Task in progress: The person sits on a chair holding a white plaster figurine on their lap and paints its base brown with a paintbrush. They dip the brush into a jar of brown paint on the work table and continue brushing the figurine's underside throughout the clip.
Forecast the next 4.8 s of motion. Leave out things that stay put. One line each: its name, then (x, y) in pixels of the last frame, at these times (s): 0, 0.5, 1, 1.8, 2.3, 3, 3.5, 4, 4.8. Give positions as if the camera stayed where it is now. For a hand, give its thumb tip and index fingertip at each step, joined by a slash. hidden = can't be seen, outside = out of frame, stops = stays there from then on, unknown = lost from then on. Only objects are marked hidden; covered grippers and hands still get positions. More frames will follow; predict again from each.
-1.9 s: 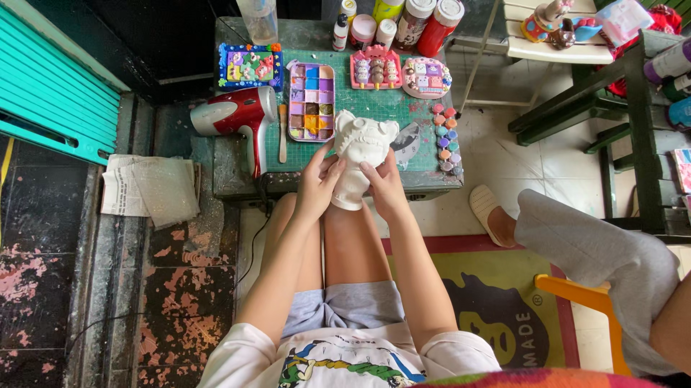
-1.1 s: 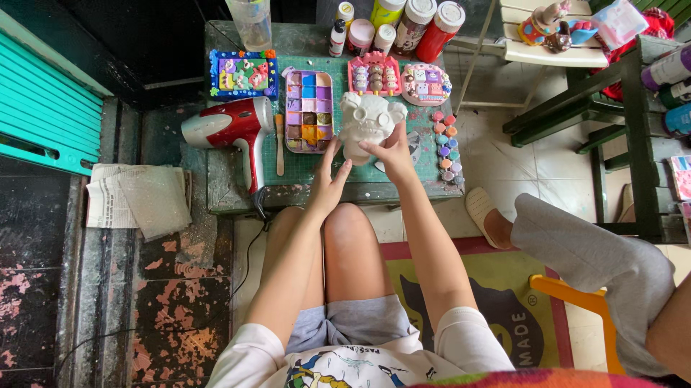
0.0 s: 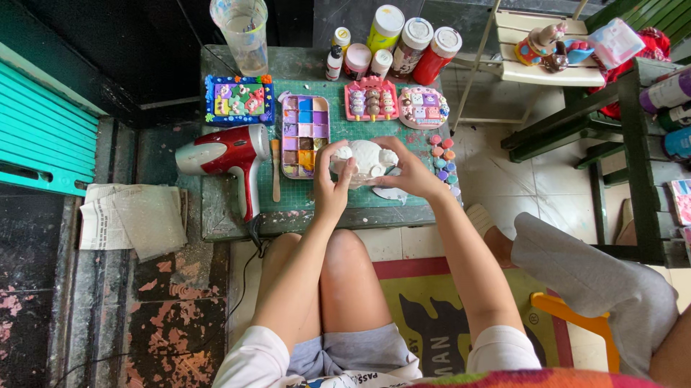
white plaster figurine: (363, 162) (367, 168) (367, 176) (353, 192) stops
jar of brown paint: (410, 47) (410, 47) (417, 55) (403, 257) (332, 308) (329, 264) (344, 255) (376, 230) (393, 196)
white jar lid: (418, 31) (418, 31) (422, 42) (423, 260) (358, 318) (408, 215) (386, 169) (395, 156) (409, 162)
grey half-disc palette piece: (391, 193) (391, 193) (391, 193) (391, 193) (391, 193) (391, 193) (390, 165) (394, 170) (400, 155)
left hand: (354, 159)/(344, 144) (357, 161)/(349, 157) (348, 168)/(347, 162) (409, 255)/(391, 211) (320, 324)/(342, 276) (325, 291)/(342, 250) (345, 279)/(350, 230) (382, 245)/(375, 207) (405, 207)/(386, 171)
right hand: (370, 186)/(370, 143) (406, 68)/(433, 19) (405, 57)/(431, 21) (383, 240)/(426, 212) (345, 319)/(340, 266) (408, 203)/(404, 192) (375, 162)/(380, 158) (380, 154)/(387, 146) (394, 170)/(407, 147)

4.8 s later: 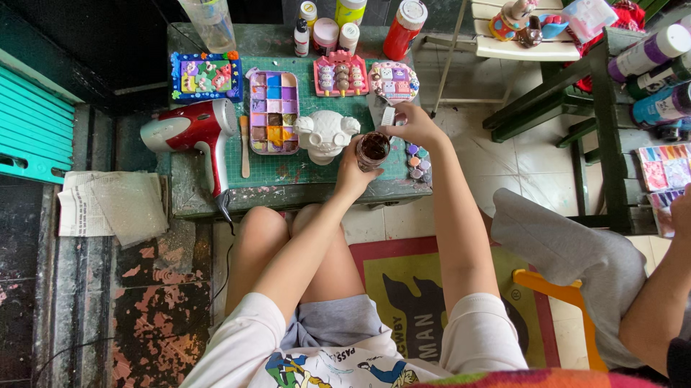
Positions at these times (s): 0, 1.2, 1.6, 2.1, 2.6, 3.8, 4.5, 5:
white plaster figurine: (326, 136) (326, 136) (326, 136) (326, 136) (315, 121) (258, 85) (299, 86) (324, 97)
jar of brown paint: (371, 152) (371, 144) (368, 119) stops
white jar lid: (388, 117) (403, 85) (396, 159) (383, 140) stops
grey half-disc palette piece: (377, 109) (359, 99) stops
left hand: (387, 168)/(366, 131) (375, 161)/(358, 130) (366, 159)/(349, 138) (289, 155)/(300, 145) (320, 139)/(298, 113) (313, 101)/(286, 90) (343, 116)/(317, 96) (353, 127)/(324, 102)
right hand: (374, 129)/(387, 107) (387, 100)/(403, 71) (386, 168)/(402, 137) (386, 165)/(417, 127) (326, 138)/(328, 93) outside outside outside

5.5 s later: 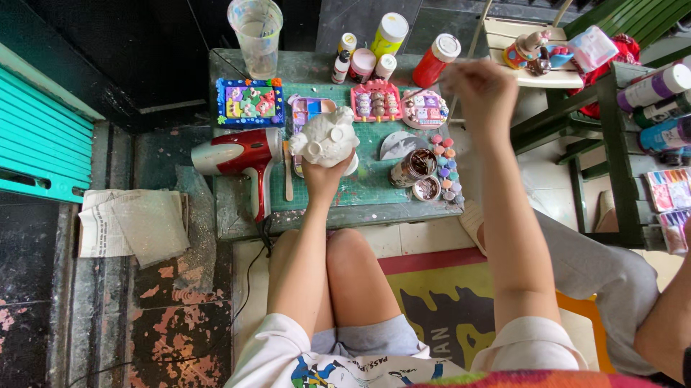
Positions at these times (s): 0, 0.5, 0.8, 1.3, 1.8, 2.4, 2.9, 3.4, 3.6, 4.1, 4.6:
white plaster figurine: (327, 141) (310, 139) (303, 142) (288, 142) (288, 142) (290, 142) (289, 140) (291, 141) (290, 140) (288, 138) (284, 137)
thin red paintbrush: (445, 82) (378, 147) (376, 184) (389, 201) (392, 210) (393, 211) (395, 209) (408, 200) (402, 206) (391, 210) (383, 206)
left hand: (353, 152)/(331, 136) (337, 151)/(314, 134) (332, 150)/(311, 134) (302, 145)/(303, 136) (302, 147)/(303, 138) (306, 149)/(305, 138) (306, 148)/(306, 137) (310, 149)/(302, 137) (310, 149)/(303, 137) (306, 148)/(304, 137) (302, 147)/(299, 136)
right hand: (449, 72)/(450, 72) (369, 150)/(373, 150) (381, 184)/(378, 183) (387, 196)/(387, 195) (389, 202)/(382, 195) (379, 200)/(380, 193) (377, 197)/(378, 192) (390, 184)/(390, 189) (387, 189)/(388, 190) (373, 198)/(372, 193) (367, 195)/(368, 193)

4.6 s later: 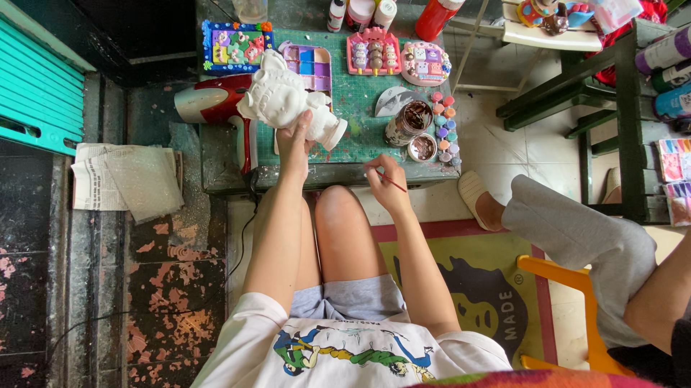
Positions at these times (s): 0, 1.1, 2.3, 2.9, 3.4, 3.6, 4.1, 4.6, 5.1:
white plaster figurine: (287, 102) (284, 98) (295, 104) (294, 104) (296, 110) (284, 137) (254, 182) (290, 182) (288, 184)
thin red paintbrush: (389, 180) (416, 189) (435, 122) (435, 122) (501, 192) (478, 228) (435, 288) (391, 282) (381, 276)
left hand: (306, 113)/(304, 102) (300, 110)/(292, 96) (314, 125)/(302, 107) (314, 127)/(304, 107) (333, 142)/(314, 112) (336, 170)/(307, 133) (267, 202)/(286, 166) (276, 185)/(309, 169) (273, 186)/(308, 170)
right hand: (373, 167)/(374, 166) (402, 175)/(398, 170) (423, 125)/(427, 118) (422, 123)/(425, 119) (485, 179)/(481, 174) (466, 222)/(468, 219) (422, 286)/(427, 272) (374, 272)/(383, 267) (362, 265)/(371, 260)

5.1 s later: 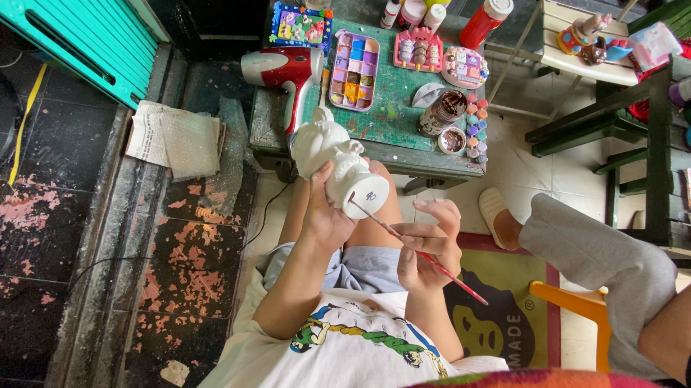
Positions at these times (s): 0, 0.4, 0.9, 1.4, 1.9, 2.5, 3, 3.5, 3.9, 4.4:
white plaster figurine: (337, 164) (338, 164) (339, 161) (365, 93) (369, 110) stops
thin red paintbrush: (419, 252) (418, 251) (422, 248) (470, 163) (433, 172) (429, 172) (430, 169) (424, 169) stops
left hand: (323, 162)/(357, 154) (325, 164)/(356, 157) (324, 162)/(354, 153) (354, 88)/(380, 84) (358, 104)/(382, 103) stops
right hand: (402, 238)/(411, 237) (403, 238)/(411, 237) (407, 236)/(414, 235) (468, 161)/(472, 159) (424, 161)/(430, 167) (421, 160)/(426, 164) (419, 160)/(424, 160) (412, 163)/(417, 163) stops

